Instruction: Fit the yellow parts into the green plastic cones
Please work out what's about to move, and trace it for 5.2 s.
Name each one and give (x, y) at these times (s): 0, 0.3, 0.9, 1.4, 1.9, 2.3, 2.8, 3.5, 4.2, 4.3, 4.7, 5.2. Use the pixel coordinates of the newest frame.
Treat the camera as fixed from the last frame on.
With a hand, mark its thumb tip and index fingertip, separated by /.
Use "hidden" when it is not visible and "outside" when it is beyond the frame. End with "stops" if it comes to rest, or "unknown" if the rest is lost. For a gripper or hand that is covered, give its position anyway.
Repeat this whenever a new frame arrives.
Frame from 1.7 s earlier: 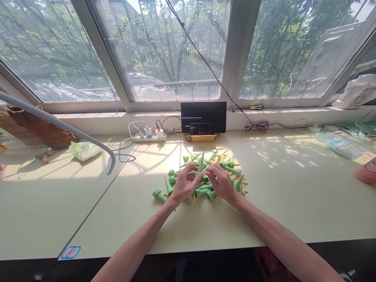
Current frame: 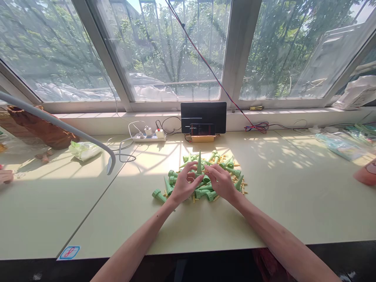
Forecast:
left hand: (204, 175)/(200, 165) (205, 176)/(201, 165) (205, 178)/(204, 167) (203, 173)/(201, 164) (203, 176)/(202, 166) (202, 172)/(200, 165) (200, 169)/(200, 165) (204, 175)/(205, 166) stops
right hand: (209, 173)/(202, 169) (209, 172)/(204, 170) (210, 170)/(207, 169) (206, 173)/(202, 168) (206, 173)/(205, 177) (205, 173)/(203, 168) (205, 173)/(202, 171) (210, 171)/(210, 177) (206, 173)/(203, 168) (205, 174)/(203, 169) (206, 173)/(203, 170) (206, 173)/(204, 173)

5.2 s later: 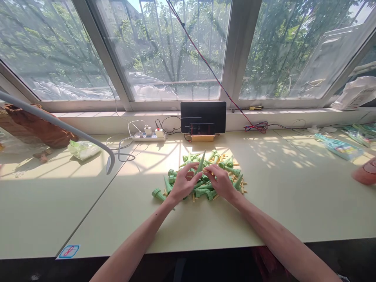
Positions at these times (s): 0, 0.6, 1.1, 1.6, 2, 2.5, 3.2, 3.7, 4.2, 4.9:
right hand: (206, 172)/(203, 172) (206, 171)/(204, 173) (205, 173)/(202, 170) (206, 173)/(203, 172) (208, 170)/(211, 179) (206, 171)/(202, 169) (207, 172)/(205, 177) (203, 175)/(202, 169) (207, 172)/(206, 174) (205, 172)/(204, 168)

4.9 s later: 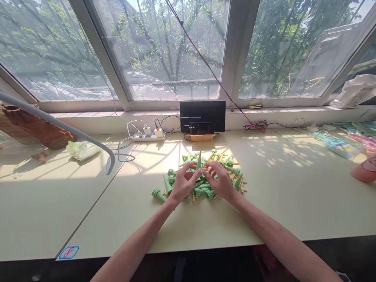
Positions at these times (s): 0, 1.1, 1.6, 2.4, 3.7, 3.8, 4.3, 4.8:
green plastic cone: (199, 164) (199, 164) (198, 164) (204, 169) (203, 166) (201, 166) stops
left hand: (201, 170)/(199, 165) (201, 170)/(199, 164) (200, 168)/(198, 167) (204, 177)/(206, 169) (202, 173)/(203, 167) (202, 172)/(202, 166) stops
right hand: (205, 172)/(203, 168) (203, 174)/(202, 170) (203, 174)/(202, 172) (210, 169)/(212, 178) (205, 172)/(206, 178) (205, 172)/(204, 176) (203, 174)/(201, 171) (204, 173)/(202, 174)

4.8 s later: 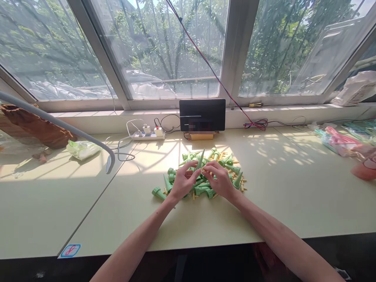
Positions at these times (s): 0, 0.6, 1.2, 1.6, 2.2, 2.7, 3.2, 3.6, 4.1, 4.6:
green plastic cone: (200, 163) (203, 165) (201, 167) (201, 168) (200, 170) (198, 172) (196, 171) (199, 169) stops

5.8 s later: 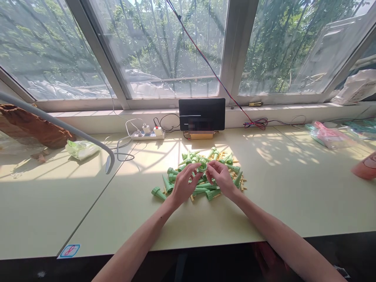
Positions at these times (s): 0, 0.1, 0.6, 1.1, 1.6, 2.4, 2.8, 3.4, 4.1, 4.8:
left hand: (200, 174)/(201, 166) (200, 174)/(202, 166) (203, 174)/(202, 164) (202, 169)/(202, 181) (207, 176)/(203, 175) (205, 177)/(205, 168) (203, 169)/(202, 185) (206, 178)/(200, 180) (205, 178)/(202, 173) (199, 176)/(207, 167)

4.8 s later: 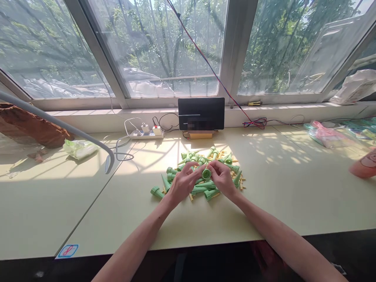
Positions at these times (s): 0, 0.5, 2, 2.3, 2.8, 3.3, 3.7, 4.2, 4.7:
left hand: (198, 175)/(206, 166) (199, 168)/(198, 177) (203, 171)/(200, 181) (205, 174)/(200, 182) (205, 176)/(203, 167) (203, 176)/(206, 164) (202, 173)/(205, 164) (204, 170)/(199, 183) (206, 179)/(204, 173)

